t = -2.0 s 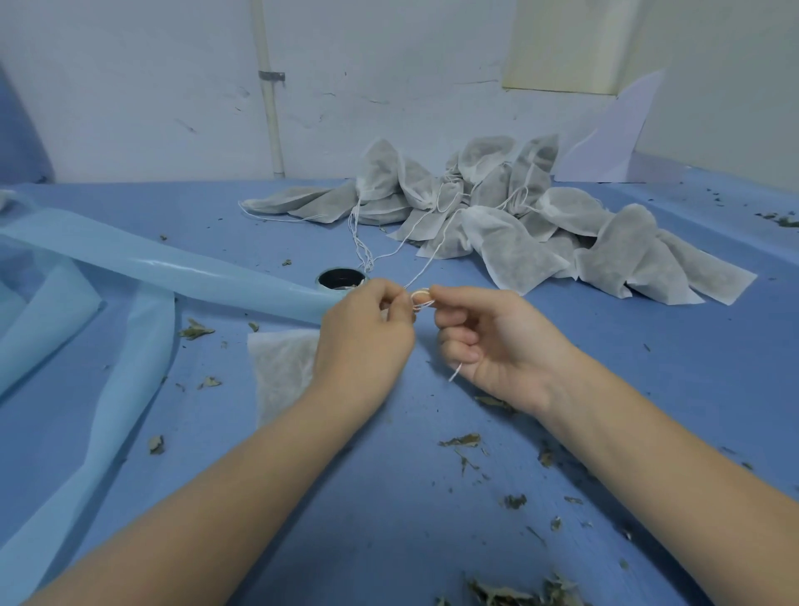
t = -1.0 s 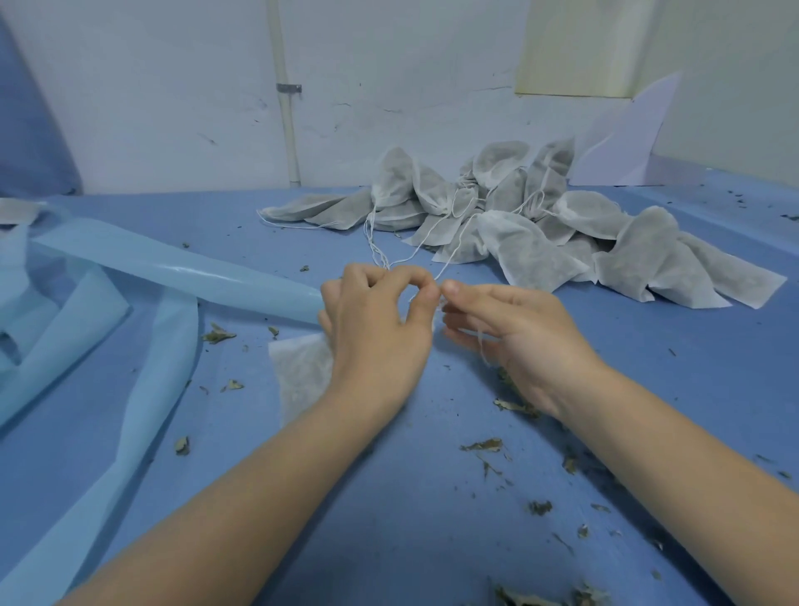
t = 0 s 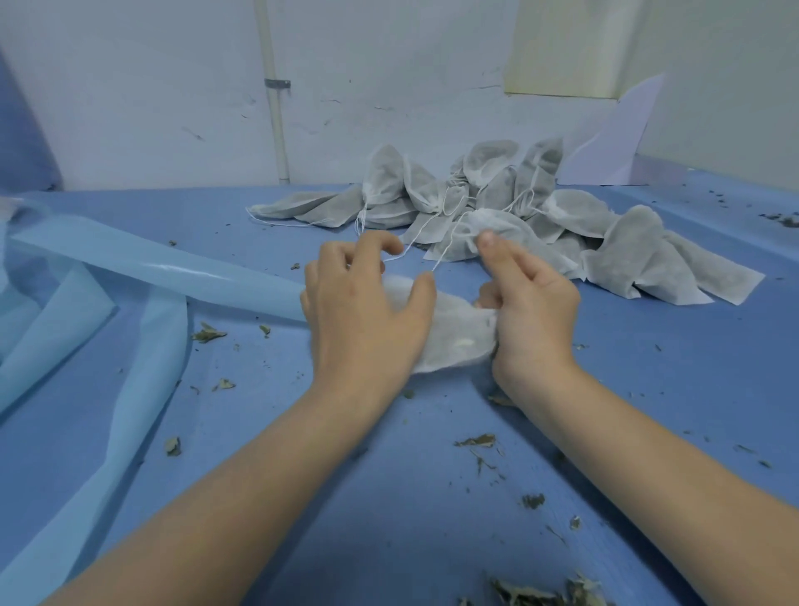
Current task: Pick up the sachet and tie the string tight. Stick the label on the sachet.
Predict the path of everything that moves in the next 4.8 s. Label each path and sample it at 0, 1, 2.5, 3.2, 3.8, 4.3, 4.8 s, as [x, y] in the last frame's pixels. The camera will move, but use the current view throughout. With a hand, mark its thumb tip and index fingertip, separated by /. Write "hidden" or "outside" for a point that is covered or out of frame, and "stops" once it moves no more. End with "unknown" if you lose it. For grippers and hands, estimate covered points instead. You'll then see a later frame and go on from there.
white drawstring sachet: [439, 331] [423, 300] [336, 258] [334, 261] [335, 260] [339, 258] [383, 259]
label roll with blue backing strip: [348, 282] [348, 282] [359, 315] [358, 315] [362, 310] [362, 293] [362, 293]
white barcode label: hidden hidden [380, 308] [378, 313] [379, 306] [365, 333] [398, 274]
left hand: [425, 268]/[408, 250] [420, 282]/[423, 278] [306, 231]/[302, 259] [300, 238]/[299, 264] [301, 237]/[298, 266] [308, 234]/[303, 257] [386, 243]/[383, 238]
right hand: [478, 235]/[478, 249] [439, 291]/[433, 284] [359, 327]/[380, 283] [369, 317]/[386, 309] [370, 304]/[393, 311] [346, 354]/[368, 339] [389, 278]/[410, 267]

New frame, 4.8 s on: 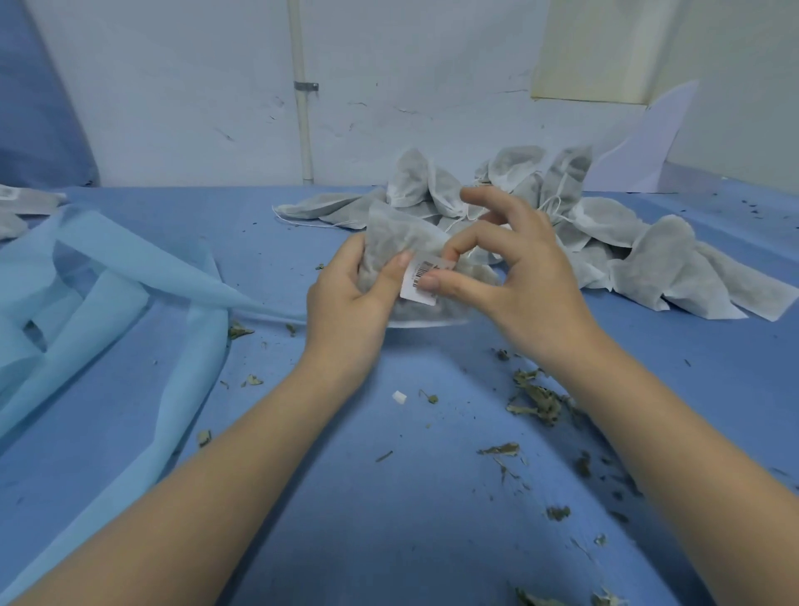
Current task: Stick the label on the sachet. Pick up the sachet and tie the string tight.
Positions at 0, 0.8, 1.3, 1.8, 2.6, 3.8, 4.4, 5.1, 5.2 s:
white drawstring sachet: [412, 265] [433, 279] [394, 288] outside hidden hidden hidden hidden hidden
white drawstring sachet: [537, 253] [537, 253] [537, 253] [537, 253] [570, 227] [512, 314] [497, 309] [418, 336] [417, 335]
white barcode label: [426, 280] [446, 279] [385, 273] outside hidden hidden hidden hidden hidden
left hand: [416, 248]/[413, 243] [442, 300]/[442, 267] [370, 240]/[376, 269] [272, 205]/[313, 250] [540, 295]/[547, 309] [447, 259]/[464, 269] [507, 299]/[506, 248] [496, 278]/[506, 289] [498, 278]/[510, 284]
right hand: [417, 283]/[438, 273] [438, 246]/[447, 246] [396, 270]/[459, 232] [163, 18]/[240, 73] [547, 252]/[541, 240] [544, 243]/[526, 278] [538, 238]/[530, 290] [525, 250]/[527, 304] [536, 250]/[537, 289]

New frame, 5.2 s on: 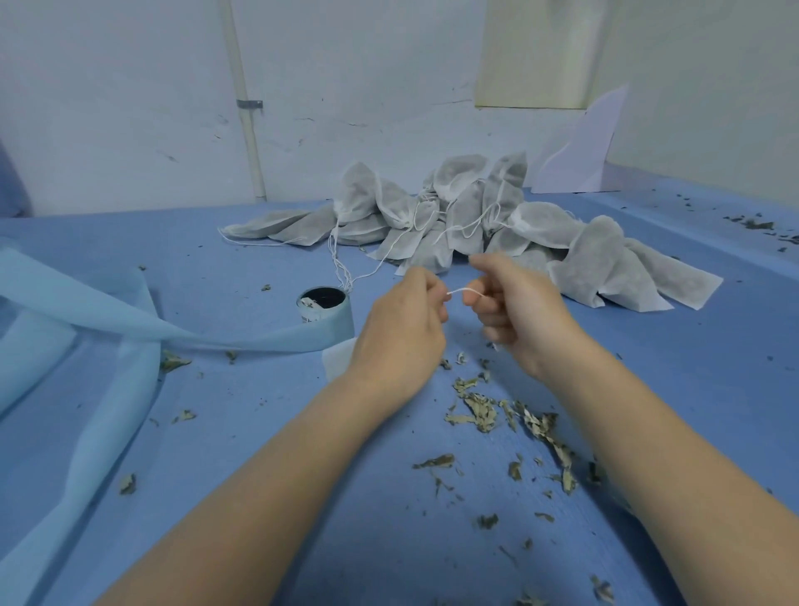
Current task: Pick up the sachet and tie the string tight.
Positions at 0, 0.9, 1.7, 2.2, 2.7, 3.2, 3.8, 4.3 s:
white drawstring sachet: [341, 359] [332, 370] [328, 369] [328, 373] [332, 372] [326, 375] [329, 368] [427, 417]
left hand: [433, 291]/[444, 296] [429, 290]/[437, 307] [439, 289]/[450, 310] [426, 289]/[427, 303] [417, 290]/[431, 301] [434, 288]/[438, 281] [420, 286]/[427, 288] [402, 265]/[408, 266]
right hand: [468, 260]/[468, 299] [443, 301]/[409, 311] [434, 300]/[433, 315] [440, 301]/[433, 304] [441, 300]/[430, 304] [439, 298]/[443, 301] [433, 286]/[432, 294] [424, 281]/[431, 295]

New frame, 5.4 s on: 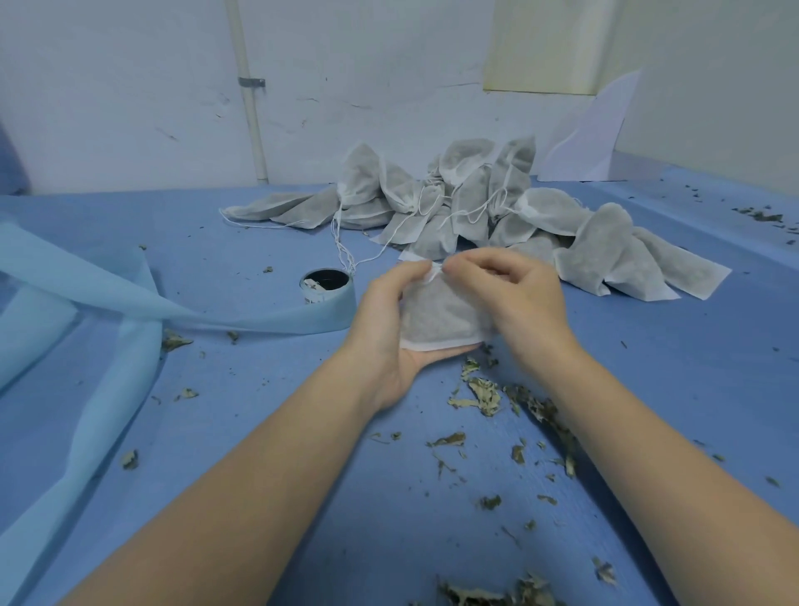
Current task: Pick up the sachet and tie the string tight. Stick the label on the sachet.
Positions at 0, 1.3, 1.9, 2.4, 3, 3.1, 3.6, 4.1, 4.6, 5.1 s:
white drawstring sachet: [439, 312] [304, 226] [343, 253] [344, 254] [346, 255] [346, 251] [384, 248] [401, 248] [412, 249] [385, 252]
label roll with blue backing strip: [327, 297] [319, 300] [357, 307] [355, 307] [360, 298] stops
white barcode label: hidden hidden [371, 309] [372, 307] [361, 331] [364, 325] [391, 262] [412, 259] [421, 259] [382, 246]
left hand: [434, 270]/[456, 281] [260, 203]/[272, 222] [297, 219]/[300, 242] [293, 219]/[294, 244] [298, 219]/[298, 246] [299, 217]/[302, 246] [375, 225]/[370, 255] [420, 269]/[409, 245] [424, 285]/[424, 243] [361, 212]/[373, 235]
right hand: [443, 265]/[442, 268] [311, 320]/[310, 276] [362, 323]/[377, 287] [369, 301]/[381, 296] [345, 348]/[363, 337] [350, 346]/[367, 327] [391, 257]/[407, 252] [404, 255]/[426, 205] [410, 218]/[416, 223] [389, 244]/[441, 210]

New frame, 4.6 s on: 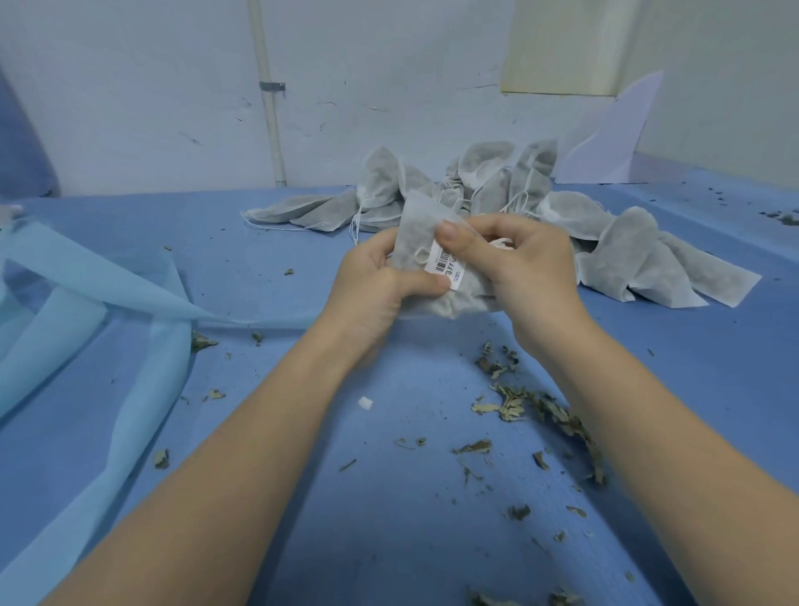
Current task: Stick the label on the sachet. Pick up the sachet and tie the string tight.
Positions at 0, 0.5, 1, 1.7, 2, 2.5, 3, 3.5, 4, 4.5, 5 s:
white drawstring sachet: [437, 254] [410, 256] [238, 110] hidden hidden hidden hidden hidden hidden hidden hidden
white drawstring sachet: [557, 259] [557, 259] [557, 259] [557, 259] [555, 253] [560, 251] [513, 295] [510, 321] [487, 317] [447, 318] [381, 343]
white barcode label: [446, 264] [406, 250] [244, 88] hidden hidden hidden hidden hidden hidden hidden hidden
left hand: [449, 289]/[448, 247] [386, 216]/[398, 239] [316, 196]/[358, 230] [523, 292]/[529, 286] [562, 257]/[553, 235] [542, 275]/[554, 289] [490, 288]/[509, 282] [487, 292]/[499, 253] [530, 309]/[497, 290] [558, 281]/[537, 293] [495, 275]/[500, 284]
right hand: [437, 223]/[443, 227] [415, 248]/[466, 215] [305, 119]/[318, 134] [534, 244]/[524, 240] [578, 250]/[572, 253] [574, 259]/[561, 253] [537, 249]/[513, 269] [537, 259]/[536, 312] [528, 270]/[534, 317] [524, 246]/[526, 259] [531, 248]/[538, 302]

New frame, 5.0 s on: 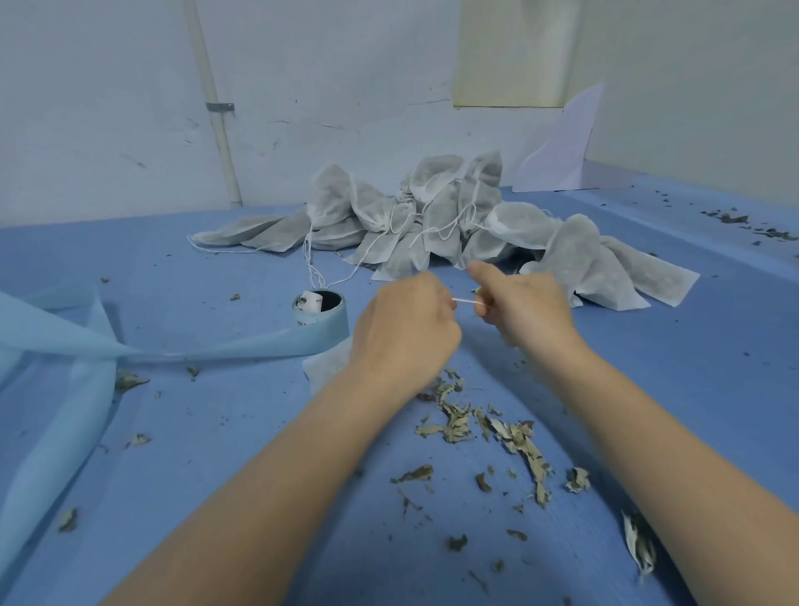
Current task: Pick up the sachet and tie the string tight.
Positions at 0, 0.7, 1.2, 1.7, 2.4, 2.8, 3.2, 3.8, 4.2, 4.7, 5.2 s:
white drawstring sachet: [332, 366] [329, 373] [329, 373] [330, 371] [322, 376] [326, 377] [322, 378] [389, 358] [449, 393] [469, 324] [443, 314]
left hand: [437, 292]/[444, 300] [429, 286]/[440, 288] [421, 276]/[437, 290] [427, 278]/[448, 294] [429, 284]/[440, 297] [428, 288]/[439, 270] [432, 274]/[428, 281] [433, 257]/[443, 267] [409, 248]/[417, 254] [472, 312]/[457, 324] [462, 274]/[454, 290]
right hand: [472, 262]/[479, 317] [453, 301]/[422, 257] [441, 297]/[441, 285] [442, 284]/[438, 304] [444, 296]/[437, 304] [448, 294]/[439, 297] [445, 288]/[439, 297] [443, 269]/[439, 277] [448, 262]/[446, 266] [524, 243]/[525, 273] [454, 285]/[455, 283]

